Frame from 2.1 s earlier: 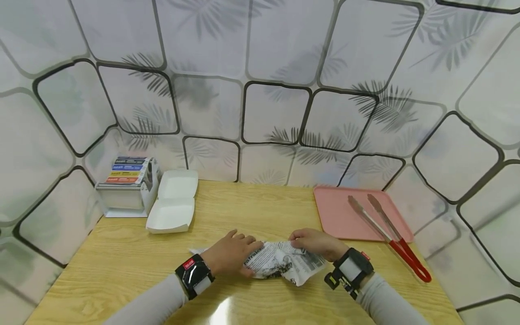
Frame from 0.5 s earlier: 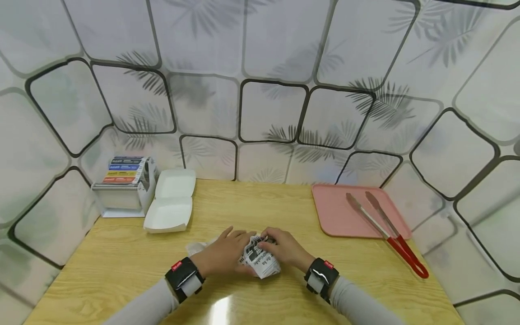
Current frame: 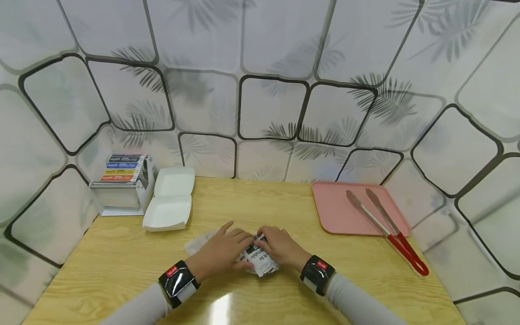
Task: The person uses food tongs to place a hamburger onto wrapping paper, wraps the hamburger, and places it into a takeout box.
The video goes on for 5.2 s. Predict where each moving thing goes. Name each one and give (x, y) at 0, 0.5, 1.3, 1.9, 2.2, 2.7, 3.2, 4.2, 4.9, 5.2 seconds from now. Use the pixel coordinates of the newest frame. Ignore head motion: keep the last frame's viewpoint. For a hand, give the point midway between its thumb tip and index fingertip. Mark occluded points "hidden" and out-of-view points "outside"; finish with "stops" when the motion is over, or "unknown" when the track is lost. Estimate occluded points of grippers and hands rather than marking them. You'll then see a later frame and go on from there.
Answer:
hamburger in printed wrapping paper: (257, 256) (257, 254) (246, 252) (238, 250) (239, 251) (253, 254) (257, 253) stops
left hand: (255, 253) (253, 250) (238, 245) (204, 244) (218, 233) (251, 235) (259, 244) (258, 240) (258, 243) (257, 245)
right hand: (256, 239) (258, 237) (256, 256) (257, 256) unknown

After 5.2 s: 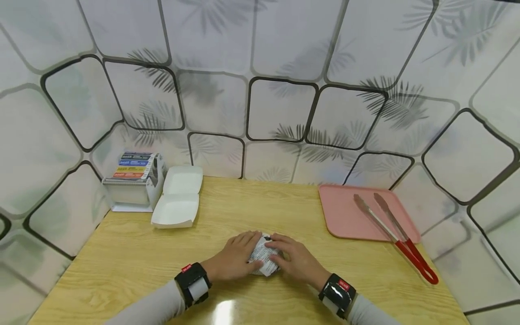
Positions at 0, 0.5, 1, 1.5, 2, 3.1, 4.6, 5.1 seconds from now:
left hand: (262, 246) (258, 238) (128, 187) (121, 187) (120, 190) (130, 191) (119, 185) (136, 185)

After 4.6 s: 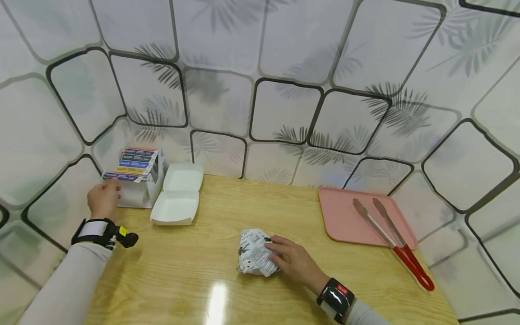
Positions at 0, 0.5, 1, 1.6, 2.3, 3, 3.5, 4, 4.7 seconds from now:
purple label sticker: (121, 177) (129, 176) (130, 174) (115, 172) (266, 236) (271, 245) (271, 247) (271, 249) (272, 252)
left hand: (119, 180) (137, 181) (121, 173) (103, 164) (262, 244) (269, 262) (270, 264) (270, 263) (271, 269)

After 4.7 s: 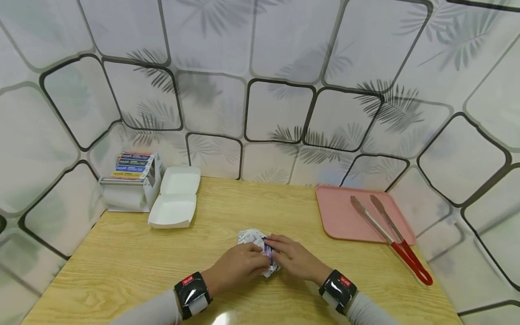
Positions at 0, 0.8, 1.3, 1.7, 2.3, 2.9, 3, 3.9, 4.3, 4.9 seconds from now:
hamburger in printed wrapping paper: (260, 248) (260, 248) (259, 248) (259, 247) (259, 245) (262, 253) (269, 254) (291, 256) (294, 258) (298, 257)
white clamshell takeout box: (176, 197) (176, 197) (176, 197) (176, 197) (176, 197) (176, 197) (177, 197) (179, 201) (208, 217) (246, 241)
purple label sticker: (269, 252) (268, 253) (268, 254) (268, 254) (268, 253) (275, 255) (282, 256) (304, 259) (307, 260) (311, 260)
left hand: (268, 268) (264, 276) (265, 274) (270, 266) (267, 261) (216, 220) (195, 217) (190, 231) (219, 253) (259, 287)
right hand: (267, 246) (265, 253) (265, 253) (266, 254) (266, 253) (271, 253) (278, 255) (299, 258) (301, 259) (305, 259)

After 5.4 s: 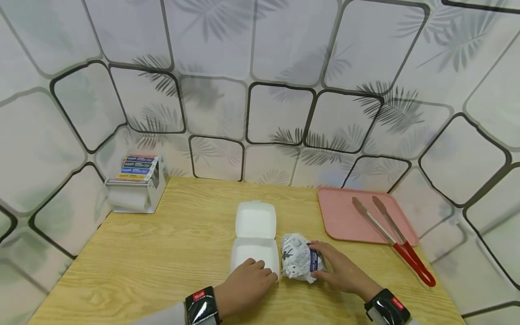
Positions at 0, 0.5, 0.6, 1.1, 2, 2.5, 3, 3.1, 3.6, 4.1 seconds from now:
hamburger in printed wrapping paper: (301, 257) (302, 258) (303, 258) (304, 258) (312, 260) (278, 241) (257, 258) (257, 262) stops
purple label sticker: (314, 260) (315, 260) (316, 260) (317, 256) (320, 265) (292, 243) (267, 258) (267, 262) (269, 256) (269, 256)
left hand: (268, 282) (270, 283) (270, 283) (286, 275) (301, 260) (271, 246) (249, 266) (248, 269) (243, 259) (243, 261)
right hand: (308, 259) (310, 259) (310, 259) (309, 253) (315, 250) (287, 228) (264, 244) (265, 245) (273, 257) (273, 259)

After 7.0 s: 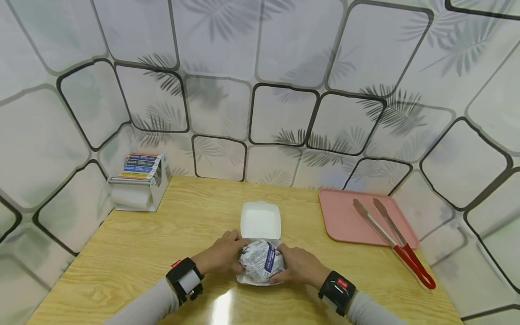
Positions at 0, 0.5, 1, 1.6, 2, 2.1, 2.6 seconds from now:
white clamshell takeout box: (261, 239) (260, 239) (260, 240) (260, 240) (261, 241) (261, 242) (261, 258)
left hand: (248, 257) (245, 256) (243, 232) (244, 207) (245, 209) (244, 214) (243, 254)
right hand: (273, 267) (277, 257) (281, 234) (277, 212) (280, 213) (280, 217) (282, 250)

